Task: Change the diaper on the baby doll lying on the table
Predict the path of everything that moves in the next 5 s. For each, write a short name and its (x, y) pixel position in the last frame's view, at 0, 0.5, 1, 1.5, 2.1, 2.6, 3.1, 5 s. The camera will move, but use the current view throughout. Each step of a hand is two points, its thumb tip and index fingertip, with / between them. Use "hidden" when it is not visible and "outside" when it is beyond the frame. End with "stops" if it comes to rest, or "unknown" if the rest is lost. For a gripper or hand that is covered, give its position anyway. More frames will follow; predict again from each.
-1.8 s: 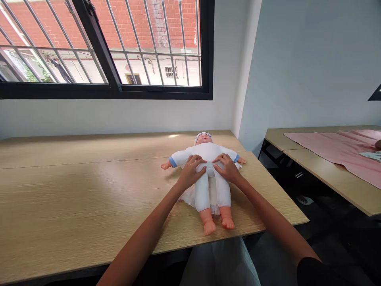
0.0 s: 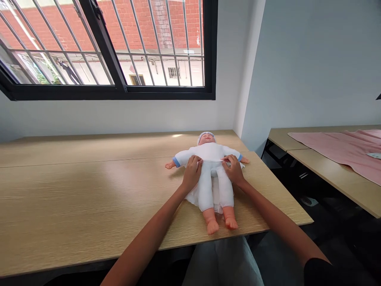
left hand: (200, 161)/(202, 164) (208, 164)/(209, 160) (206, 161)/(208, 163) (210, 163)/(211, 162) (210, 165)/(210, 167) (207, 162)/(199, 160) (210, 165)/(201, 154) unknown
right hand: (224, 161)/(221, 162) (217, 161)/(215, 160) (216, 163)/(215, 160) (215, 162)/(214, 162) (215, 164)/(214, 165) (222, 159)/(222, 157) (216, 166)/(221, 155) (222, 159)/(225, 158)

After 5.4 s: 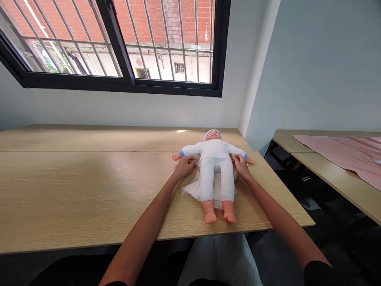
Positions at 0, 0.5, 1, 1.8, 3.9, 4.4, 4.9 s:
white disposable diaper: (217, 183) (217, 182) (217, 182) (215, 181) (217, 162) stops
left hand: (197, 160)/(197, 163) (196, 163)/(197, 163) (217, 184)/(209, 166) (201, 185)/(207, 170) (202, 155)/(199, 158) (202, 156)/(198, 159) unknown
right hand: (232, 155)/(232, 157) (229, 161)/(230, 161) (221, 177)/(221, 177) (234, 185)/(227, 186) (230, 151)/(229, 156) (229, 152)/(230, 157) (236, 149)/(233, 156)

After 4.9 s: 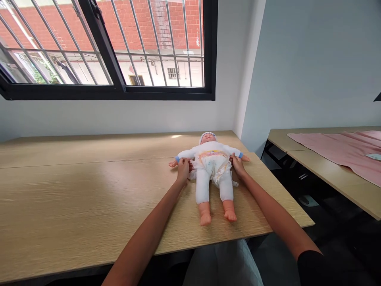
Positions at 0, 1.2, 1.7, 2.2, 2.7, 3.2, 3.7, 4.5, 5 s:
white disposable diaper: (213, 164) (211, 172) (211, 171) (207, 164) (209, 163) (208, 164) (205, 163) (211, 167) (214, 164)
right hand: (232, 152)/(229, 159) (228, 176)/(228, 173) (234, 170)/(232, 166) (235, 155)/(236, 153) (221, 153)/(219, 148) (214, 151)/(212, 146) (227, 126)/(225, 124) (199, 165)/(196, 155) (193, 174)/(195, 167)

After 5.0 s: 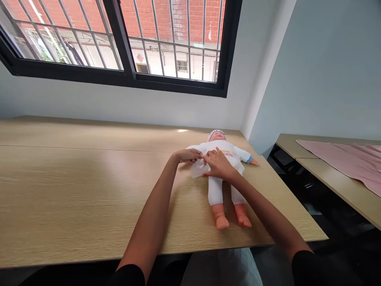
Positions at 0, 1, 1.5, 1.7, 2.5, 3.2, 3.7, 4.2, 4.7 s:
left hand: (205, 162)/(202, 162) (196, 156)/(197, 152) (209, 150)/(204, 147) (219, 150)/(211, 148) (222, 150)/(220, 150) (222, 151)/(223, 152) (222, 152)/(219, 153) (223, 155)/(215, 155) (220, 153)/(216, 155)
right hand: (203, 172)/(205, 165) (205, 157)/(202, 155) (205, 166)/(207, 161) (209, 166)/(209, 144) (224, 141)/(222, 132) (233, 155)/(230, 153) (231, 155)/(228, 151) (229, 158)/(228, 155) (228, 158)/(229, 155)

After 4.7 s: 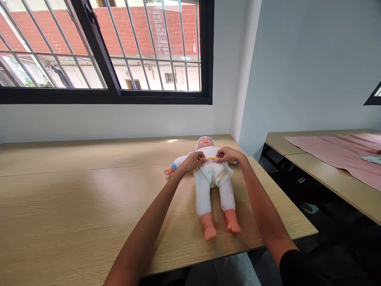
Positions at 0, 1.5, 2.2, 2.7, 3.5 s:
left hand: (206, 160)/(203, 162) (205, 161)/(200, 165) (208, 161)/(205, 163) (212, 161)/(203, 164) (180, 173)/(179, 170)
right hand: (215, 164)/(217, 161) (219, 162)/(221, 164) (218, 159)/(217, 156) (215, 163)/(218, 163) (234, 165)/(235, 161)

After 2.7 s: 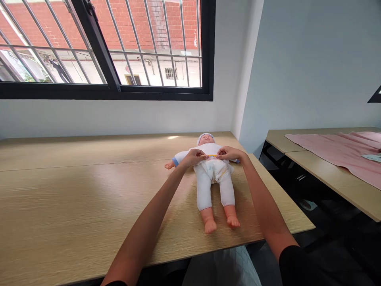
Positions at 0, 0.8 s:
left hand: (211, 157)/(203, 160) (180, 169)/(179, 166)
right hand: (215, 160)/(218, 159) (233, 162)/(235, 158)

